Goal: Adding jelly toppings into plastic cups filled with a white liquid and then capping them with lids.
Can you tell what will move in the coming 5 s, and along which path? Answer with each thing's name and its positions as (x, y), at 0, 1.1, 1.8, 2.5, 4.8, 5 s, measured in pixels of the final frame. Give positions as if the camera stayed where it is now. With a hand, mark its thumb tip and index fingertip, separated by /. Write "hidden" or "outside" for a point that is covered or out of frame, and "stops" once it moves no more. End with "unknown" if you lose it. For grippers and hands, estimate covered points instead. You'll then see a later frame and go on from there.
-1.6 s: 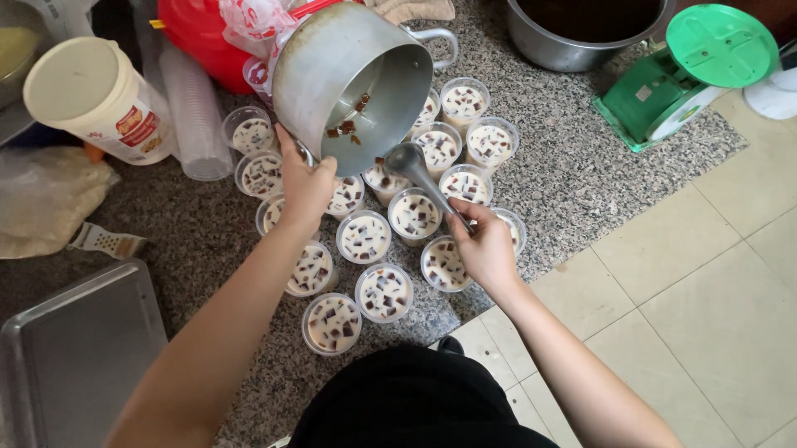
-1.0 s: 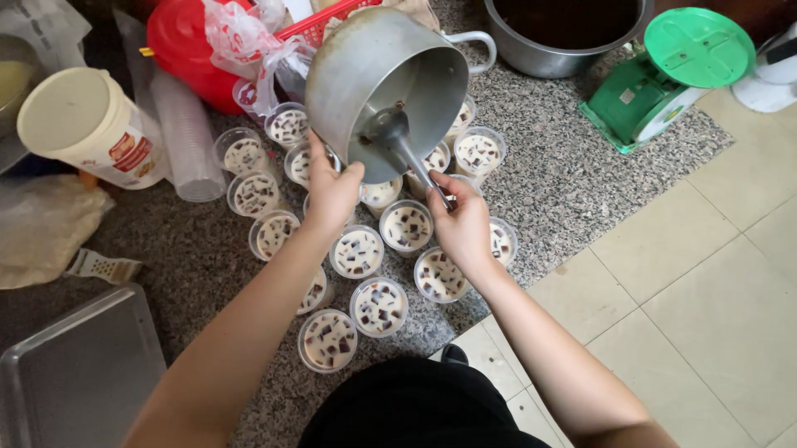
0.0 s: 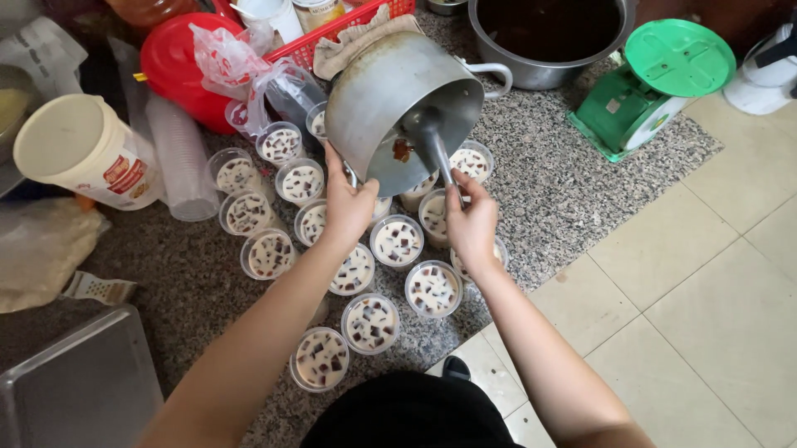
aluminium pot with handles: (405, 112) (393, 105) (545, 154) (755, 257) outside outside
metal serving spoon: (435, 147) (428, 171) (545, 184) (742, 286) outside outside
left hand: (374, 181)/(324, 138) (368, 179)/(312, 131) (508, 232)/(493, 210) (701, 306)/(707, 307) unknown
right hand: (450, 186)/(452, 168) (446, 218)/(448, 200) (584, 270)/(574, 240) outside/(781, 360) outside outside

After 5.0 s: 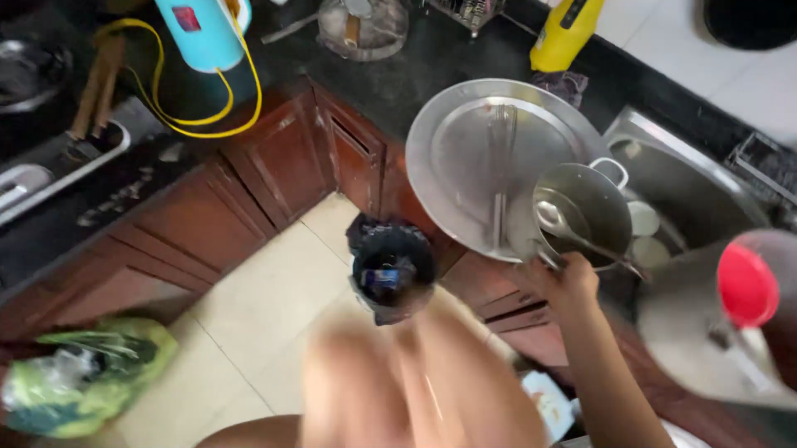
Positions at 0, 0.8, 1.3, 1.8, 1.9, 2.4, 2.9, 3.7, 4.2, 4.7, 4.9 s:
aluminium pot with handles: (573, 219) (569, 115) hidden hidden hidden hidden hidden hidden hidden hidden hidden
left hand: outside/(463, 428) (300, 286)/(300, 283) (271, 392)/(257, 376) outside outside outside outside outside outside outside outside
right hand: (568, 252)/(560, 259) (538, 141)/(528, 140) (247, 348)/(289, 354) outside outside outside outside outside outside outside outside

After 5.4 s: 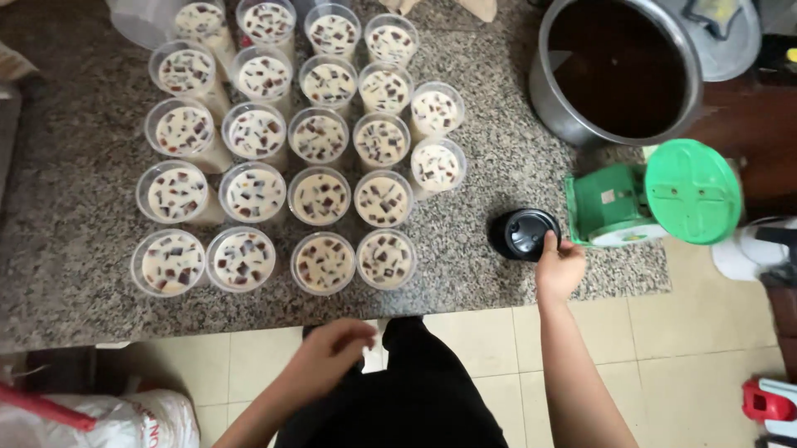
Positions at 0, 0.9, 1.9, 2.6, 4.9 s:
stack of black lids: (526, 234) (536, 221) stops
plastic cup of milk and jelly: (437, 167) (444, 158) (473, 216) (471, 216) hidden
black cup lid: hidden (557, 209) (473, 205) (471, 207) hidden
left hand: (362, 347)/(373, 335) (456, 170)/(404, 153) (477, 219)/(452, 188) (468, 214)/(457, 192) (445, 187)/(439, 176)
right hand: (552, 235)/(556, 247) (552, 219)/(550, 208) (453, 224)/(477, 185) (457, 218)/(460, 179) (475, 220)/(459, 156)

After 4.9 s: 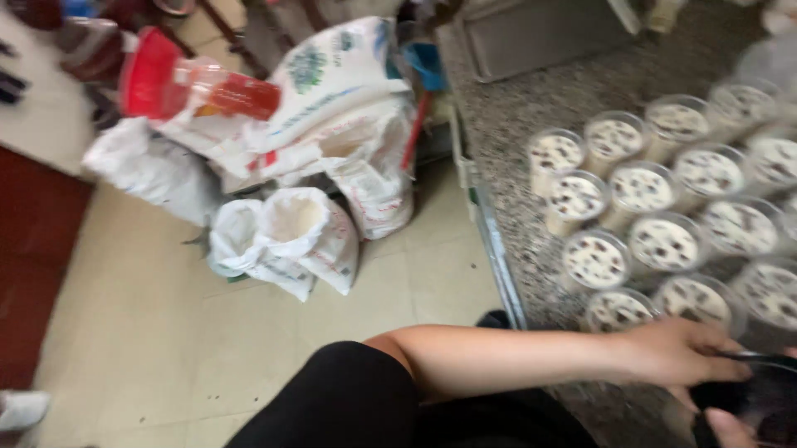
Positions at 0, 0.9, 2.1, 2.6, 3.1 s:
black cup lid with red plug: (753, 398) outside outside outside outside
left hand: (733, 373)/(742, 371) outside outside outside outside
right hand: (704, 418)/outside outside outside outside outside

